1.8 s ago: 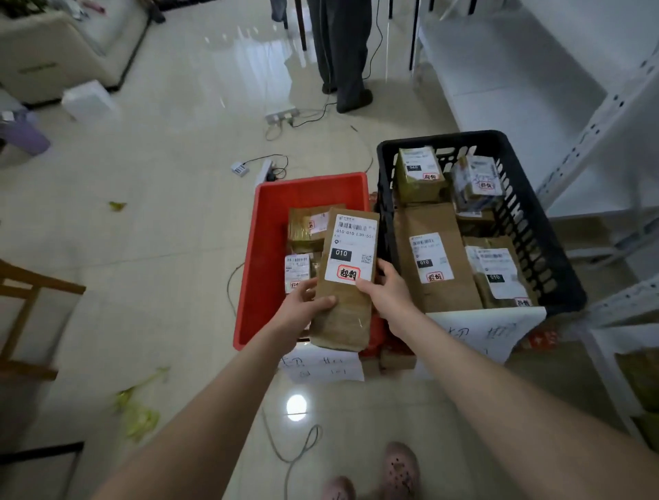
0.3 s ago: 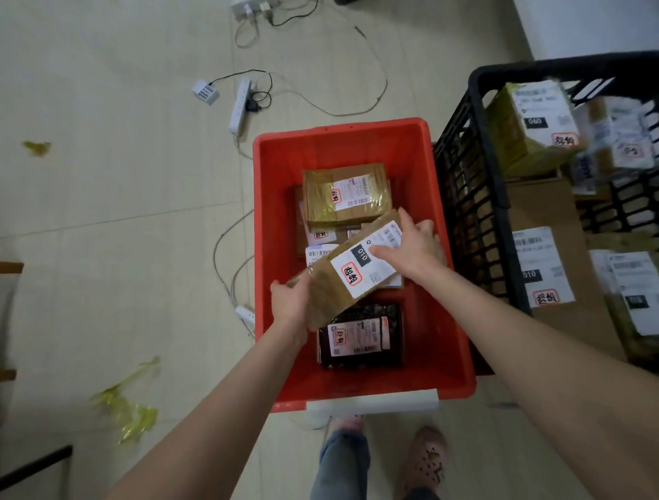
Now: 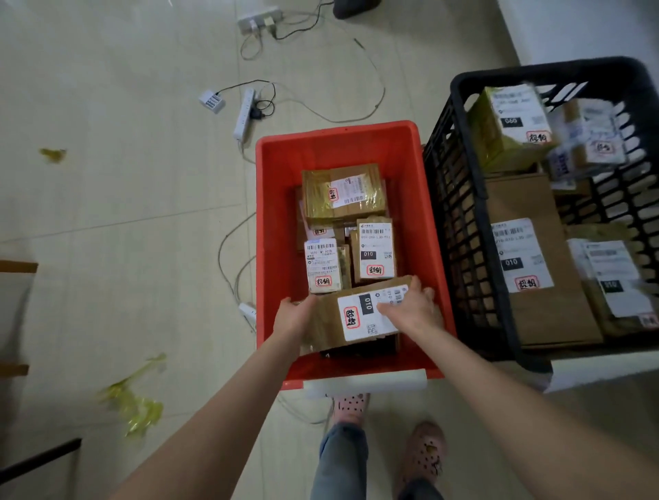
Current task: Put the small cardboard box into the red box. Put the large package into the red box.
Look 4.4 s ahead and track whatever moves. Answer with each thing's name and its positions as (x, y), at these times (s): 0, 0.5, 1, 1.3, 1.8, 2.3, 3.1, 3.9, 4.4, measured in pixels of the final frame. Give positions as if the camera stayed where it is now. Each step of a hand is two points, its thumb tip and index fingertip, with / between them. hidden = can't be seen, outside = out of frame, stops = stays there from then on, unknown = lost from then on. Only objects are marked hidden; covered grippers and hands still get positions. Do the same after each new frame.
long cardboard box with 010 label: (355, 314) (360, 339) (382, 345) (382, 345) (382, 345) hidden hidden hidden hidden
left hand: (315, 293)/(294, 297) (333, 313)/(311, 310) (402, 300)/(384, 247) (554, 351)/(572, 275) outside outside outside outside outside
right hand: (378, 303)/(412, 277) (380, 339)/(409, 313) (416, 312)/(448, 274) (586, 371)/(640, 330) outside outside outside outside outside

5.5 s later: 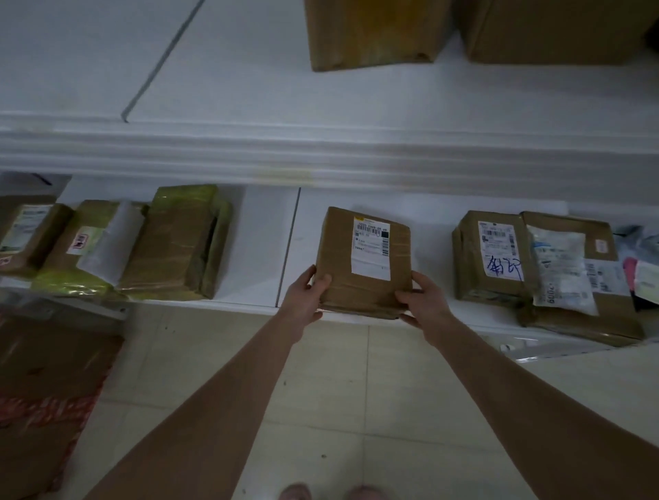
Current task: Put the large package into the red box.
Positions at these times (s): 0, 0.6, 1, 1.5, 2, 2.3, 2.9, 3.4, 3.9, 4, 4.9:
long yellow-taped cardboard package: (177, 243) (177, 243) (180, 238) (230, 247) (245, 268) (235, 275) (216, 274) (211, 311) (235, 281) (232, 278) (210, 277)
left hand: (329, 275)/(315, 266) (254, 269)/(248, 243) (158, 274)/(157, 251) (204, 279)/(209, 260) (204, 284)/(202, 263) (167, 304)/(178, 267) (118, 285)/(128, 276) (103, 289)/(140, 295) (121, 302)/(163, 303) (148, 307)/(183, 310) (142, 281)/(161, 270)
right hand: (397, 296)/(404, 271) (309, 270)/(326, 250) (174, 272)/(199, 260) (239, 281)/(257, 274) (235, 294)/(254, 280) (238, 275)/(265, 269) (229, 308)/(229, 300) (248, 296)/(239, 310) (234, 305)/(249, 300) (222, 304)/(246, 294) (229, 327)/(264, 311)

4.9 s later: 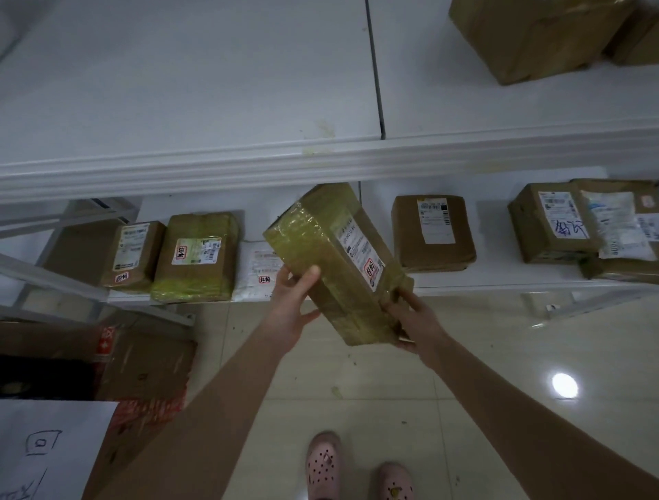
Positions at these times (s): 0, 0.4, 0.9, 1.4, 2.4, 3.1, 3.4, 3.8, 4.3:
long yellow-taped cardboard package: (339, 264) (324, 266) (360, 290) (336, 299) (25, 467) outside outside outside outside
left hand: (321, 268)/(311, 261) (347, 279)/(290, 262) (327, 301)/(322, 275) (312, 341)/(291, 290) outside outside outside outside outside
right hand: (380, 300)/(393, 286) (352, 311)/(360, 306) (382, 306)/(387, 284) (364, 330)/(372, 282) outside outside outside outside outside

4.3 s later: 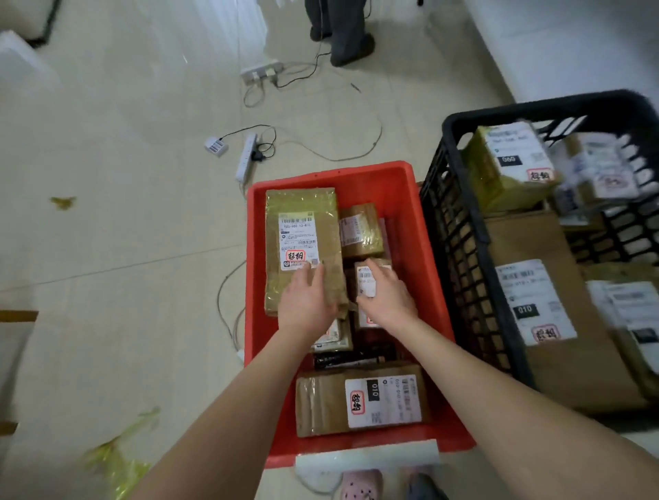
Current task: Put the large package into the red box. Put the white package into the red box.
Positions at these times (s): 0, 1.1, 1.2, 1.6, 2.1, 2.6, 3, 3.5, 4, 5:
white soft package: outside outside outside outside outside outside outside outside outside (357, 296)
left hand: (335, 299)/(318, 258) outside outside outside outside outside outside outside outside (331, 326)/(308, 301)
right hand: (359, 294)/(369, 255) outside outside outside outside outside outside outside outside (412, 343)/(423, 289)

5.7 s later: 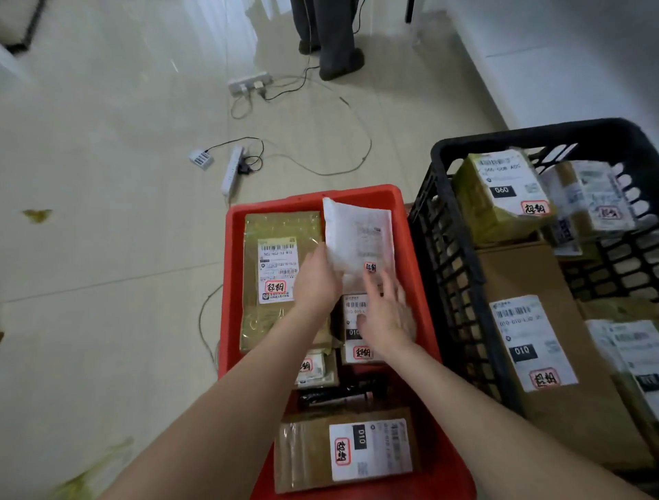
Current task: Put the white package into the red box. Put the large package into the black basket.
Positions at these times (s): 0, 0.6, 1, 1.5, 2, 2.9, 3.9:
white soft package: (359, 242) (358, 255) stops
left hand: (336, 268)/(326, 247) (334, 303)/(343, 264) (354, 362)/(363, 300) outside/(466, 490) outside outside outside
right hand: (362, 316)/(366, 264) (369, 318)/(367, 274) (387, 370)/(404, 316) outside outside outside outside

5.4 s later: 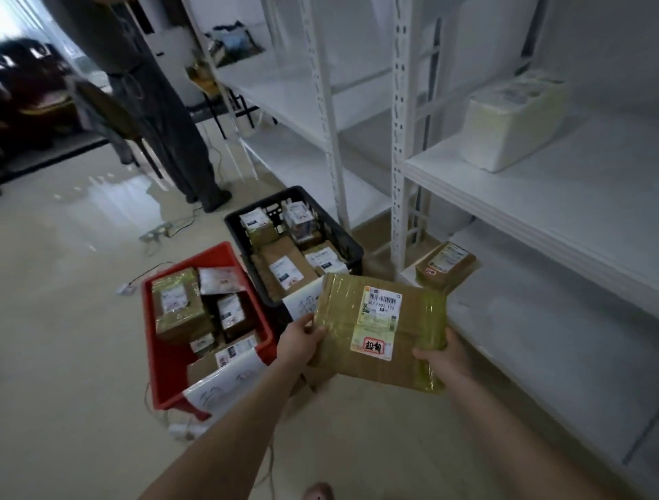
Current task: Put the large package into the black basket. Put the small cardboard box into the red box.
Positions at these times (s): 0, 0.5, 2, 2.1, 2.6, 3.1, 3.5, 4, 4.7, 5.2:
wide yellow-taped cardboard package: (379, 330) (281, 283) (291, 255) (290, 253) stops
small cardboard box with red sticker: (445, 266) (445, 266) (445, 266) (445, 266) (445, 266) (445, 266) (445, 266) (443, 266) (462, 322) (465, 342)
left hand: (325, 323)/(314, 311) (226, 289)/(218, 284) (286, 271)/(281, 249) (286, 266)/(282, 244) (323, 272)/(327, 245) (398, 323)/(410, 292) (432, 313)/(432, 289) (435, 266)/(422, 253) (444, 316)/(443, 316) (437, 342)/(438, 335)
right hand: (412, 351)/(428, 330) (299, 279)/(313, 256) (302, 253)/(304, 229) (303, 252)/(306, 230) (336, 273)/(354, 250) (414, 326)/(445, 309) (454, 322)/(478, 313) (442, 285)/(455, 286) (461, 326)/(470, 330) (466, 355)/(477, 354)

